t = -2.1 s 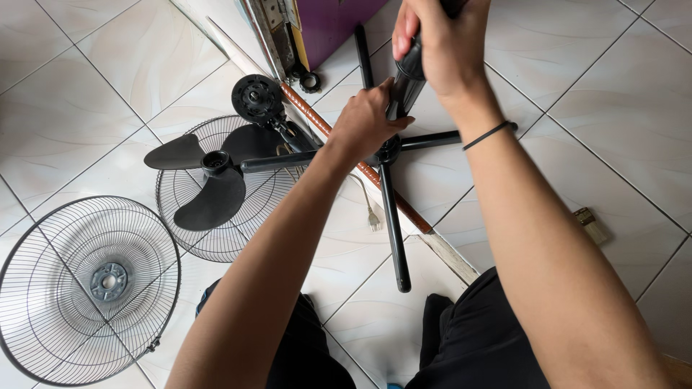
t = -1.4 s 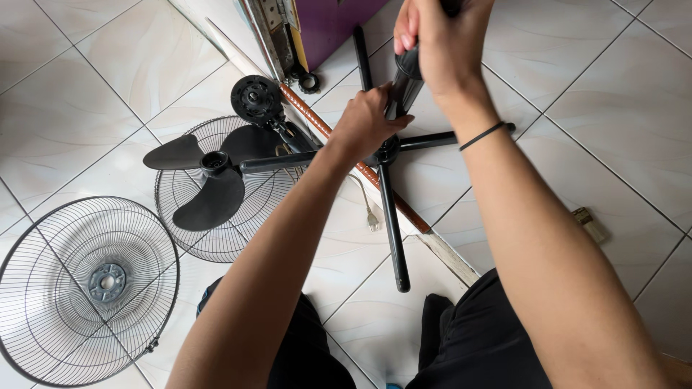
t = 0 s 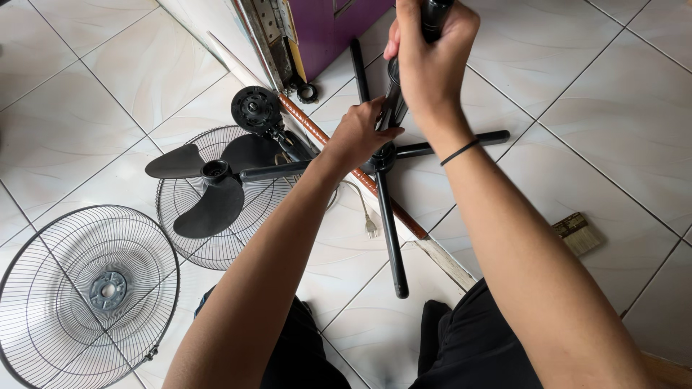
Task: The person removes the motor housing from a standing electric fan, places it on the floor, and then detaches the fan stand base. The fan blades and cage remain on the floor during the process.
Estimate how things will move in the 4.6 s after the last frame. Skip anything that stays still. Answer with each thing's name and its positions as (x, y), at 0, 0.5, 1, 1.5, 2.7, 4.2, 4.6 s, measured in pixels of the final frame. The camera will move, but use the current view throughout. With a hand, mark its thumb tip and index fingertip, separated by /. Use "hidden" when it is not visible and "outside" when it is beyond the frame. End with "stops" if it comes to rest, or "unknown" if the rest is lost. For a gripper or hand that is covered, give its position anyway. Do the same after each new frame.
left hand: (402, 135)/(390, 111) (398, 132)/(388, 96) (406, 133)/(382, 86) (407, 132)/(389, 102) (410, 124)/(386, 86) stops
right hand: outside/(399, 39) outside/(393, 36) (392, 0)/(391, 36) outside/(393, 33) outside/(393, 34) outside/(396, 35) outside/(400, 35)

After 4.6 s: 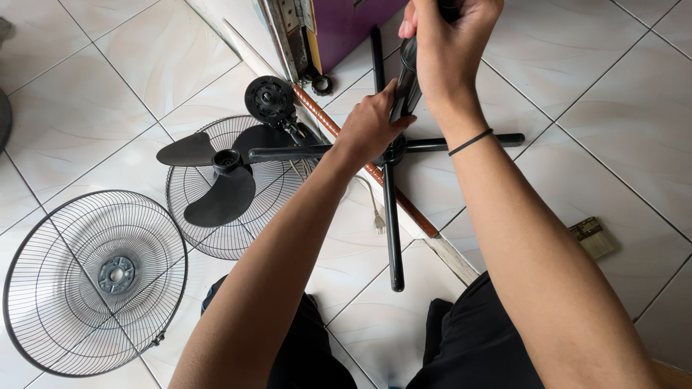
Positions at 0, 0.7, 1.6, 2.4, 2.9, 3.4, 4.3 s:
left hand: (413, 121)/(394, 77) (411, 118)/(398, 98) (413, 116)/(401, 95) (406, 119)/(396, 92) (415, 117)/(400, 90) (412, 121)/(401, 86) (406, 120)/(398, 97)
right hand: outside/(420, 24) outside/(415, 22) outside/(421, 24) outside/(416, 19) outside/(429, 25) outside/(425, 18) (441, 28)/(452, 29)

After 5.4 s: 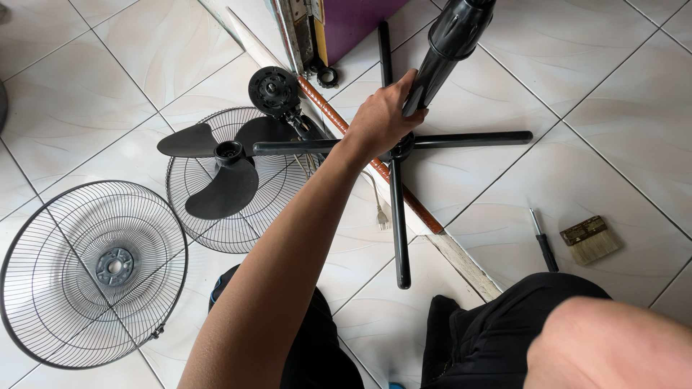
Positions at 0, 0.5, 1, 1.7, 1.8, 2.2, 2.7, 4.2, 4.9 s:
black fan stand pole with cross base: (429, 79) (426, 81) (426, 87) (418, 88) (419, 87) (424, 84) (425, 82) (418, 93) (423, 88)
left hand: (422, 113)/(415, 92) (422, 115)/(413, 89) (429, 119)/(406, 70) (427, 115)/(410, 78) (426, 114)/(411, 76) (430, 113)/(414, 82) (430, 113)/(411, 81) (422, 118)/(417, 82) (428, 116)/(415, 92)

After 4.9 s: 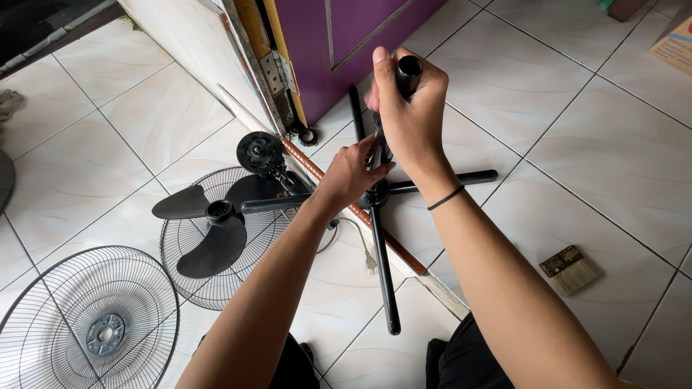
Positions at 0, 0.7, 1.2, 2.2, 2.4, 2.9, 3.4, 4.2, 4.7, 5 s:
left hand: (393, 168)/(381, 147) (396, 166)/(378, 148) (392, 169)/(381, 148) (395, 163)/(378, 138) (392, 165)/(379, 144) (393, 166)/(381, 143) (397, 168)/(384, 145) (399, 167)/(382, 153) (394, 170)/(384, 156) (394, 166)/(380, 126)

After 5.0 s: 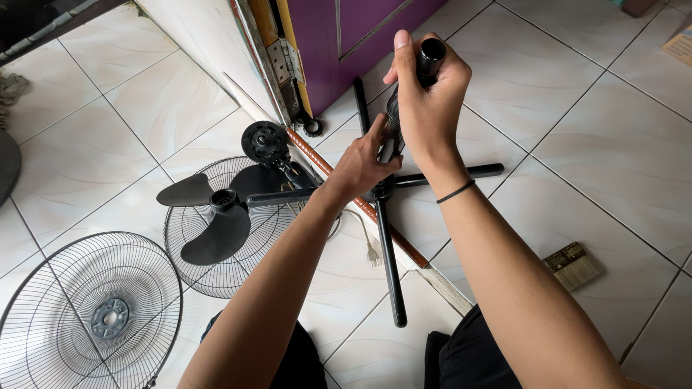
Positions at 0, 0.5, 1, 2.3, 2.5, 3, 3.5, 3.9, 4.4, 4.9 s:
left hand: (400, 159)/(387, 118) (400, 159)/(395, 135) (407, 159)/(394, 141) (406, 161)/(390, 132) (403, 162)/(388, 127) (407, 160)/(386, 130) (400, 161)/(391, 147) (397, 161)/(388, 141) (405, 164)/(391, 141) (406, 160)/(389, 115)

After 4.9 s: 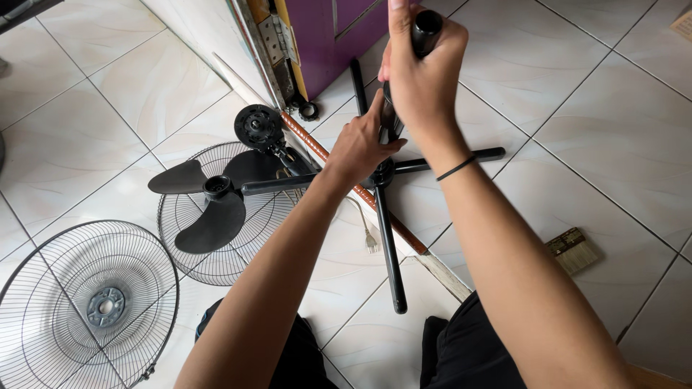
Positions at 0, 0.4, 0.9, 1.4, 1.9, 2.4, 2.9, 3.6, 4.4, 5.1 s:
left hand: (404, 144)/(386, 97) (404, 144)/(388, 105) (403, 145)/(389, 127) (403, 146)/(388, 127) (407, 147)/(389, 119) (402, 146)/(387, 140) (404, 145)/(389, 135) (399, 150)/(389, 124) (397, 146)/(390, 128) (397, 148)/(390, 135)
right hand: outside/(395, 57) (398, 5)/(401, 63) (384, 11)/(394, 62) (409, 1)/(410, 63) (392, 15)/(403, 77) (387, 15)/(396, 70) (388, 13)/(397, 66) (384, 18)/(394, 61) (379, 21)/(394, 65) (381, 25)/(392, 66)

